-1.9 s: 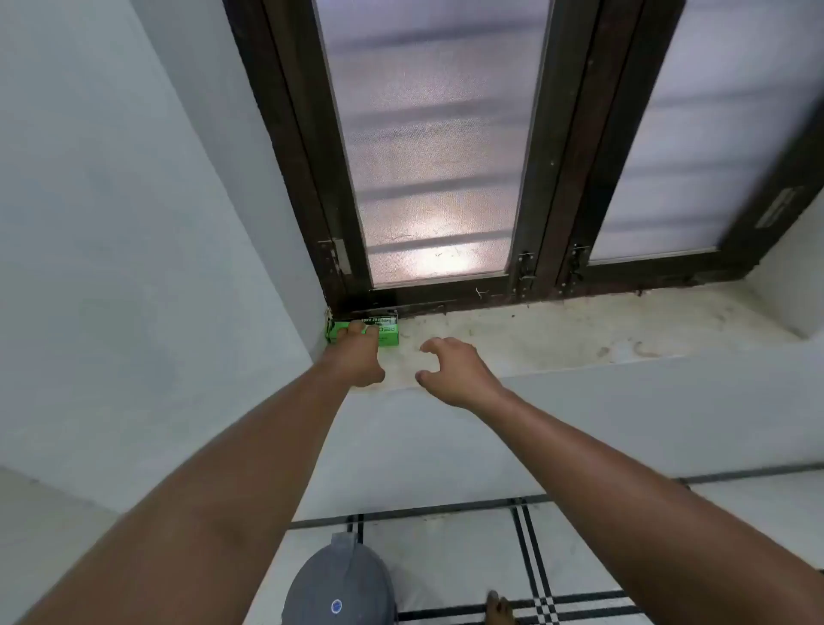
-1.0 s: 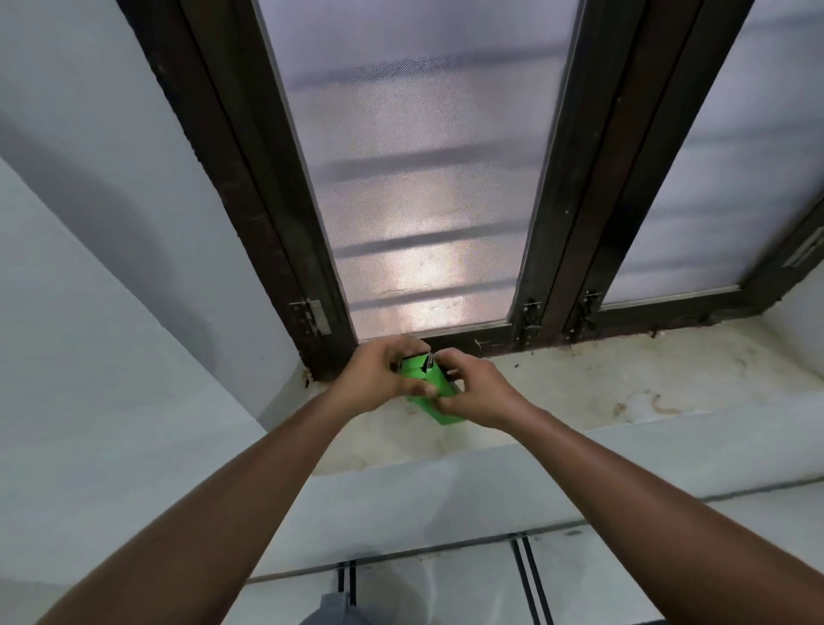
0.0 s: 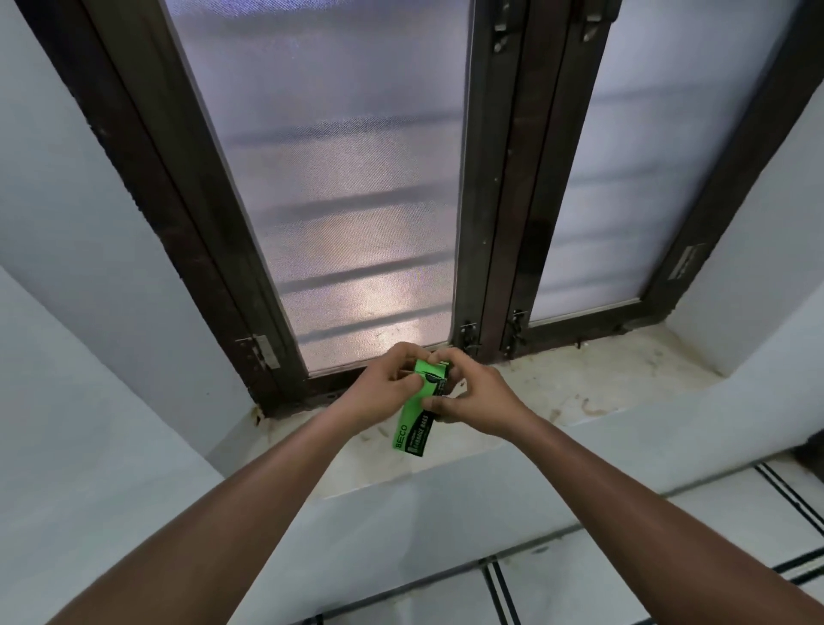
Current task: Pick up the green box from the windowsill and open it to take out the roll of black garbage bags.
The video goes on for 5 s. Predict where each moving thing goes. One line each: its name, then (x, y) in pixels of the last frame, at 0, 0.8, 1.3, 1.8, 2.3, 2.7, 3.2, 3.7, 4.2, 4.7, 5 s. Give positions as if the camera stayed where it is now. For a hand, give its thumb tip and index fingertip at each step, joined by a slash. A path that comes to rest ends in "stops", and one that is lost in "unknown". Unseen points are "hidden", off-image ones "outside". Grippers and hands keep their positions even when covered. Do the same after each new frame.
green cardboard box: (420, 407) (426, 397) (420, 376) (426, 352) (425, 299) (432, 284) (421, 277) (441, 330) (418, 338) (394, 377) (371, 410)
roll of black garbage bags: hidden hidden hidden hidden hidden hidden hidden hidden (456, 342) (446, 375) (443, 385)
left hand: (415, 381)/(427, 361) (418, 377)/(438, 353) (437, 404)/(428, 333) (439, 367)/(432, 327) (443, 348)/(459, 342) (435, 340)/(450, 327) (432, 322)/(439, 316) (427, 352)/(444, 315) (428, 364)/(424, 308) (407, 403)/(396, 353) (378, 434)/(364, 382)
right hand: (423, 401)/(423, 363) (425, 391)/(453, 371) (428, 353)/(445, 365) (447, 362)/(447, 359) (464, 345)/(441, 348) (462, 344)/(438, 348) (465, 343)/(434, 344) (453, 343)/(450, 340) (473, 339)/(466, 342) (455, 369)/(461, 355) (452, 381)/(461, 358)

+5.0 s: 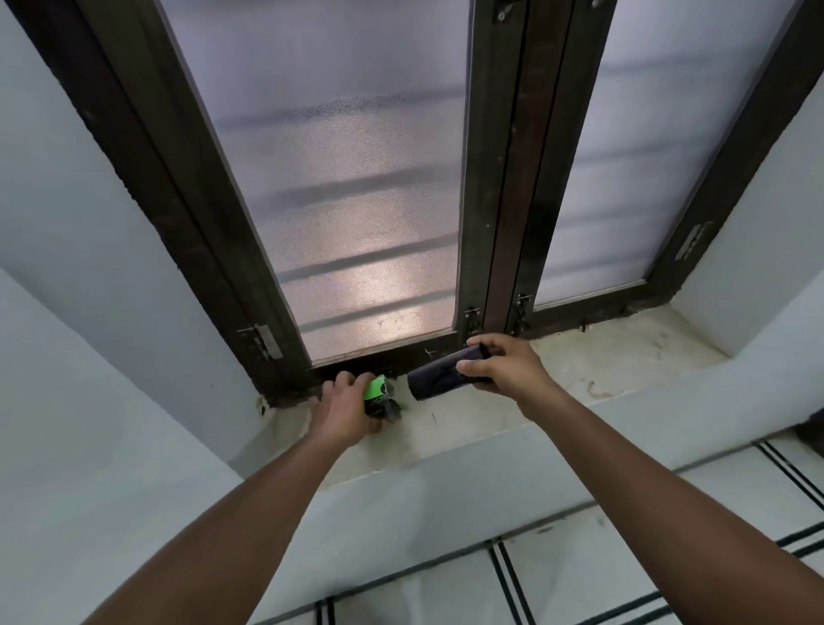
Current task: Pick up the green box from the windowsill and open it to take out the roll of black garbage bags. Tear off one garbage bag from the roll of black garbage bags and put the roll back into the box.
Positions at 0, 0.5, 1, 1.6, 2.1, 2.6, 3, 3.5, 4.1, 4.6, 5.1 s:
green cardboard box: (376, 398) (324, 413) stops
roll of black garbage bags: (448, 372) (417, 368) (387, 370) (384, 375) (386, 383) (381, 393) (382, 400) (381, 403) (371, 406) (378, 410) (385, 414)
single black garbage bag: hidden hidden (410, 377) (437, 385) (438, 385) (447, 402) (461, 413) (457, 416) (448, 417) (452, 421) (447, 429)
left hand: (384, 422)/(368, 371) (433, 376)/(433, 367) (400, 371)/(413, 371) (397, 377)/(412, 367) (406, 376)/(414, 372) (381, 376)/(403, 375) (387, 374)/(406, 377) (401, 383)/(409, 382) (386, 377)/(403, 386) (379, 380)/(405, 382) (397, 389)/(407, 393)
right hand: (457, 368)/(465, 345) (449, 359)/(443, 324) (457, 372)/(440, 355) (435, 362)/(433, 362) (444, 352)/(454, 368) (469, 382)/(433, 376) (423, 377)/(449, 377) (421, 376)/(435, 382) (438, 384)/(429, 391) (422, 390)/(437, 385) (422, 391)/(423, 390)

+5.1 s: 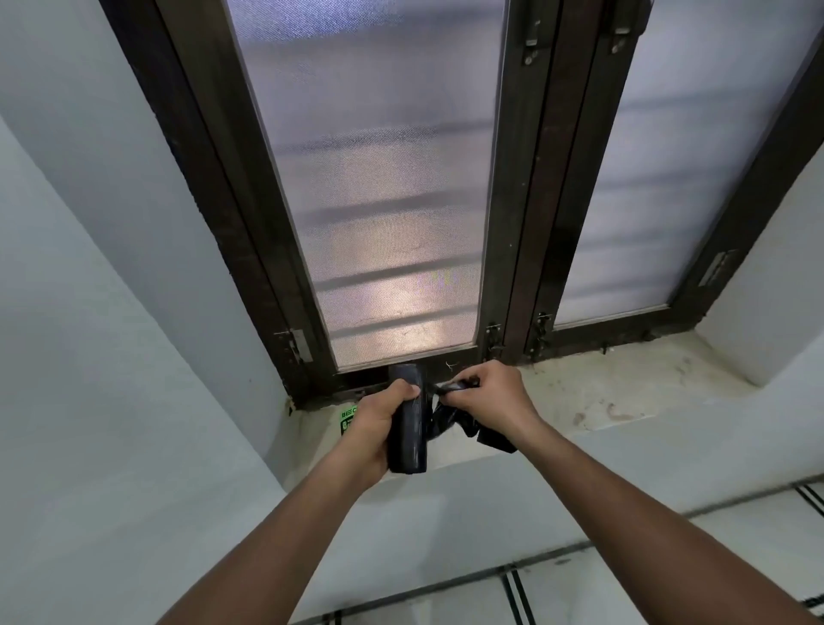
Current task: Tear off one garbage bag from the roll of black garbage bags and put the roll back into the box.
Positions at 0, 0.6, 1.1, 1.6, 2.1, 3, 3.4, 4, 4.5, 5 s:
green cardboard box: (349, 419) (349, 419) (349, 419) (349, 419) (349, 419) (349, 419) (349, 419) (384, 415) stops
roll of black garbage bags: (407, 417) (407, 395) (384, 388) (411, 398) (455, 394) (442, 384) (447, 372) (455, 392) (410, 389) (400, 385)
single black garbage bag: (469, 421) (469, 429) (468, 396) (468, 391) (511, 394) stops
left hand: (419, 394)/(429, 399) (411, 372)/(410, 365) (380, 361)/(393, 377) (420, 407)/(416, 398) (459, 410)/(450, 397) (435, 375)/(428, 378) (393, 357)/(392, 360) (423, 392)/(414, 385) (402, 408)/(383, 383) (398, 410)/(375, 378)
right hand: (443, 398)/(443, 396) (440, 403)/(442, 409) (473, 382)/(474, 376) (488, 398)/(478, 373) (527, 404)/(513, 385) (442, 426)/(427, 355) (436, 382)/(432, 358) (460, 399)/(436, 374) (418, 389)/(385, 370) (395, 379)/(385, 382)

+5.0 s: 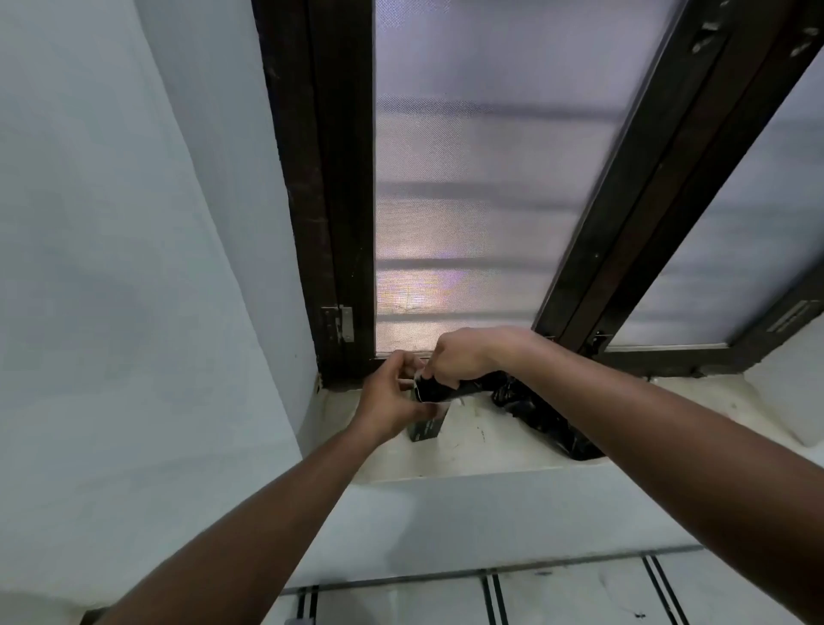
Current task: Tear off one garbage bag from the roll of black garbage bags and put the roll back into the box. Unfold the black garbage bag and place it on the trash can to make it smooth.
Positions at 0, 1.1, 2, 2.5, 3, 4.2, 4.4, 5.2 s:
green cardboard box: (429, 419) (427, 400) (434, 412) (432, 416) (402, 416) (361, 409) stops
roll of black garbage bags: (453, 387) (434, 388) hidden hidden hidden hidden hidden hidden
single black garbage bag: (546, 419) (546, 419) (546, 419) (546, 419) (546, 419) (566, 422) (573, 428) (532, 475)
left hand: (442, 412)/(422, 373) (443, 427)/(425, 358) (437, 416)/(432, 382) (429, 416)/(427, 384) (380, 377)/(364, 393) (458, 443)/(459, 392) (462, 466)/(478, 396) (527, 443)/(483, 427)
right hand: (453, 381)/(434, 380) (463, 372)/(453, 362) (443, 375)/(445, 376) (427, 384)/(435, 369) (423, 424)/(436, 417) (515, 436)/(491, 426) (506, 463)/(494, 433) (505, 480)/(492, 467)

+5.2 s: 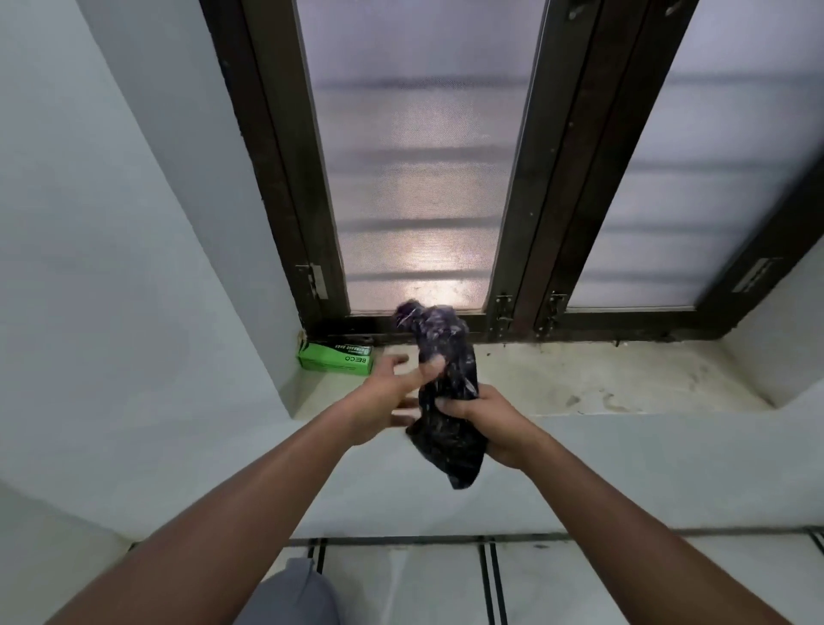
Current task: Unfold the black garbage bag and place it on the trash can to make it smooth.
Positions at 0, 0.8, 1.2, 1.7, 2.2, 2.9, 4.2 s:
left hand: (445, 368)/(423, 364) (346, 510)/(335, 529) outside outside outside outside outside
right hand: (434, 405)/(430, 398) (369, 541)/(428, 512) outside outside outside outside outside

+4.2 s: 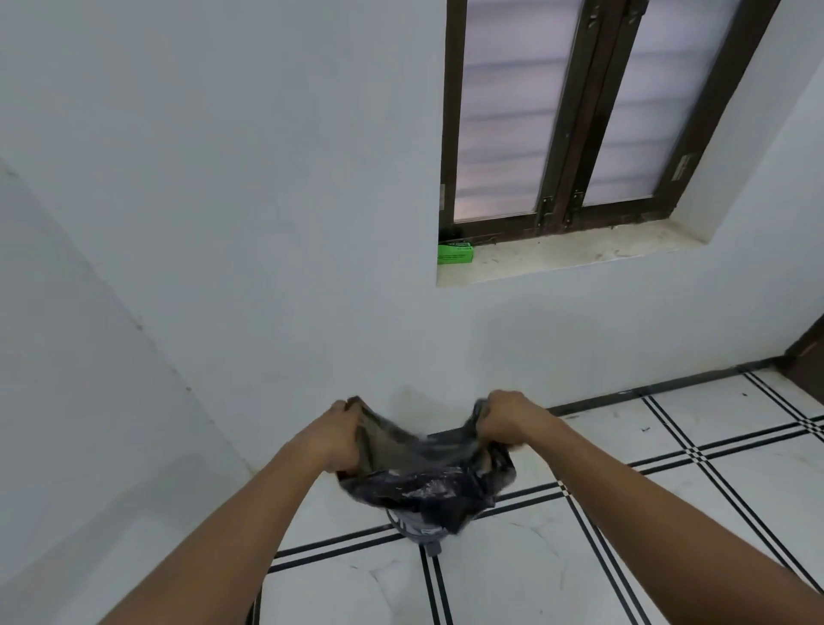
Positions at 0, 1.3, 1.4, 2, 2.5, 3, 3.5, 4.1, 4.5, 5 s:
single black garbage bag: (425, 469) (367, 451) (363, 456) (362, 430) (376, 438) (391, 455) (410, 471) (425, 479) (421, 478) (423, 469)
left hand: (349, 455)/(353, 404) (296, 466)/(294, 399) (295, 463)/(291, 395) (303, 443)/(296, 378) (321, 448)/(321, 385) (342, 459)/(349, 413) (377, 483)/(373, 443) (399, 495)/(403, 459) (385, 486)/(395, 454) (393, 460)/(399, 448)
right hand: (490, 430)/(490, 430) (443, 432)/(440, 429) (438, 432)/(430, 413) (433, 429)/(419, 419) (439, 418)/(425, 414) (434, 433)/(434, 430) (440, 452)/(436, 452) (455, 482)/(452, 464) (451, 471)/(446, 472) (439, 449)/(450, 457)

